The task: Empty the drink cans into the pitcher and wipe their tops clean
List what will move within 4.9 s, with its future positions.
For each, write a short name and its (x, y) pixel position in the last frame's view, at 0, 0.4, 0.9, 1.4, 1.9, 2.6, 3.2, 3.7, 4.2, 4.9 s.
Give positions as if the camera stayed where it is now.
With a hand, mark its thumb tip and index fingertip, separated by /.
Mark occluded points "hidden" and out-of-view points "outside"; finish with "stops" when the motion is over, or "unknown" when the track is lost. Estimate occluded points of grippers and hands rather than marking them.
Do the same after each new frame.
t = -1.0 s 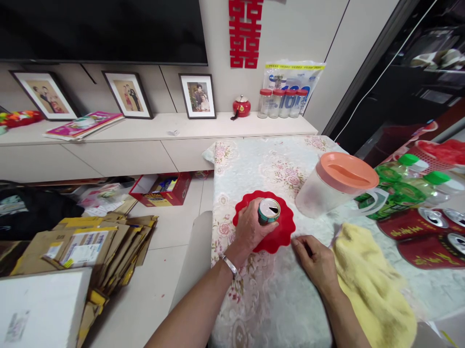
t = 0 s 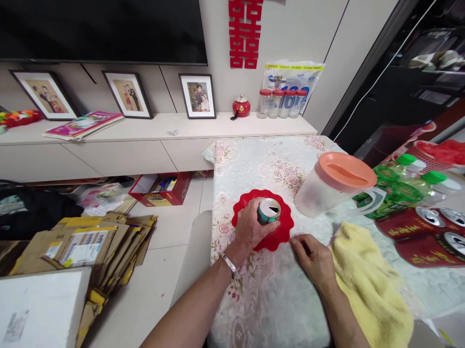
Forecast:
yellow cloth: (369, 284) (369, 284) (362, 273) (345, 275) (311, 271) (292, 266) (288, 265) (295, 251) (288, 263) (288, 263)
right hand: (293, 239)/(294, 245) (294, 239)/(294, 245) (333, 249)/(334, 246) (340, 258)/(339, 257) (310, 223)/(307, 227) (274, 214)/(271, 218) (272, 223)/(269, 226) (295, 204)/(286, 202) (281, 221)/(276, 228) (279, 214)/(273, 218)

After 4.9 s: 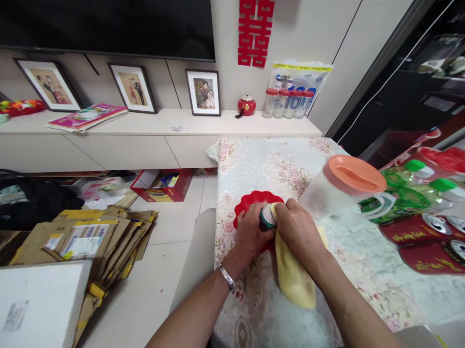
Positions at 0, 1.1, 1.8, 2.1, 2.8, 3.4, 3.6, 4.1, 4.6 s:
yellow cloth: (293, 265) (304, 263) (305, 261) (295, 265) (293, 268) (290, 265) (290, 265) (291, 266) (286, 265)
right hand: (285, 216)/(279, 219) (311, 229)/(307, 227) (313, 219)/(311, 220) (292, 218)/(286, 217) (282, 212)/(280, 215) (276, 210)/(273, 211) (271, 212)/(268, 219) (273, 210)/(272, 218) (290, 210)/(283, 210)

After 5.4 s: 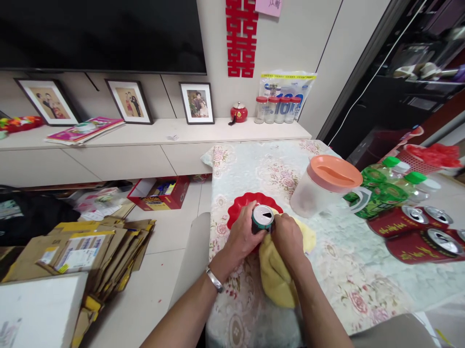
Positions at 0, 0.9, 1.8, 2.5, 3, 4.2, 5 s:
green drink can: (262, 219) (258, 220) (255, 223) stops
yellow cloth: (277, 269) (273, 269) (272, 270) (271, 269) (271, 271) (269, 269) (266, 267)
left hand: (263, 230)/(259, 202) (261, 232)/(256, 208) (258, 230)/(255, 207) (257, 229)/(254, 212) stops
right hand: (277, 221)/(273, 227) (273, 227)/(267, 230) (270, 226)/(262, 226) (270, 229)/(264, 228) (269, 229)/(262, 228) (268, 230)/(262, 230) (271, 229)/(265, 220)

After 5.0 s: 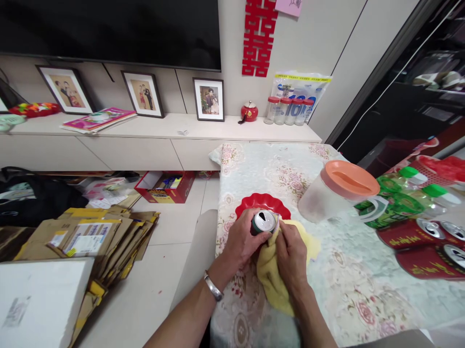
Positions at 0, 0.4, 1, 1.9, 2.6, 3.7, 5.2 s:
right hand: (280, 231)/(274, 222) (275, 233)/(270, 236) (278, 234)/(272, 225) (273, 221)/(269, 227) (267, 217)/(264, 223) (282, 222)/(281, 221) (273, 221)/(267, 225)

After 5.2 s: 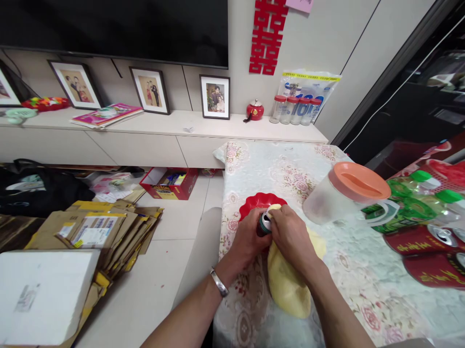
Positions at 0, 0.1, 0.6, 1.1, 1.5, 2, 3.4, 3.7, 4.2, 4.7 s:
right hand: (278, 221)/(272, 225) (276, 223)/(269, 228) (287, 231)/(276, 231) (287, 224)/(279, 225) (287, 227)/(281, 231) (288, 229)/(282, 230) (287, 223)/(280, 221) (287, 229)/(281, 226) (284, 218)/(280, 223) (281, 218)/(279, 224)

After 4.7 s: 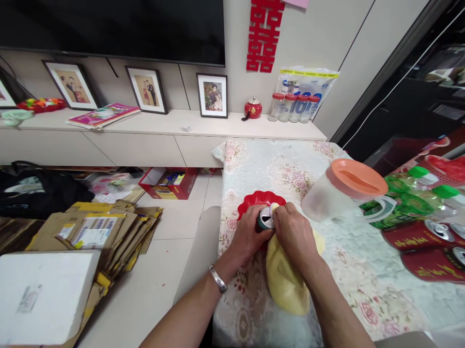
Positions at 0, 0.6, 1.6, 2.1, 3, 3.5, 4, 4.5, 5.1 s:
right hand: (279, 215)/(277, 221) (281, 220)/(278, 223) (278, 222)/(280, 228) (266, 213)/(269, 223) (276, 221)/(276, 228) (286, 217)/(282, 221) (281, 230)/(277, 232) (283, 221)/(278, 220) (280, 228)/(275, 230)

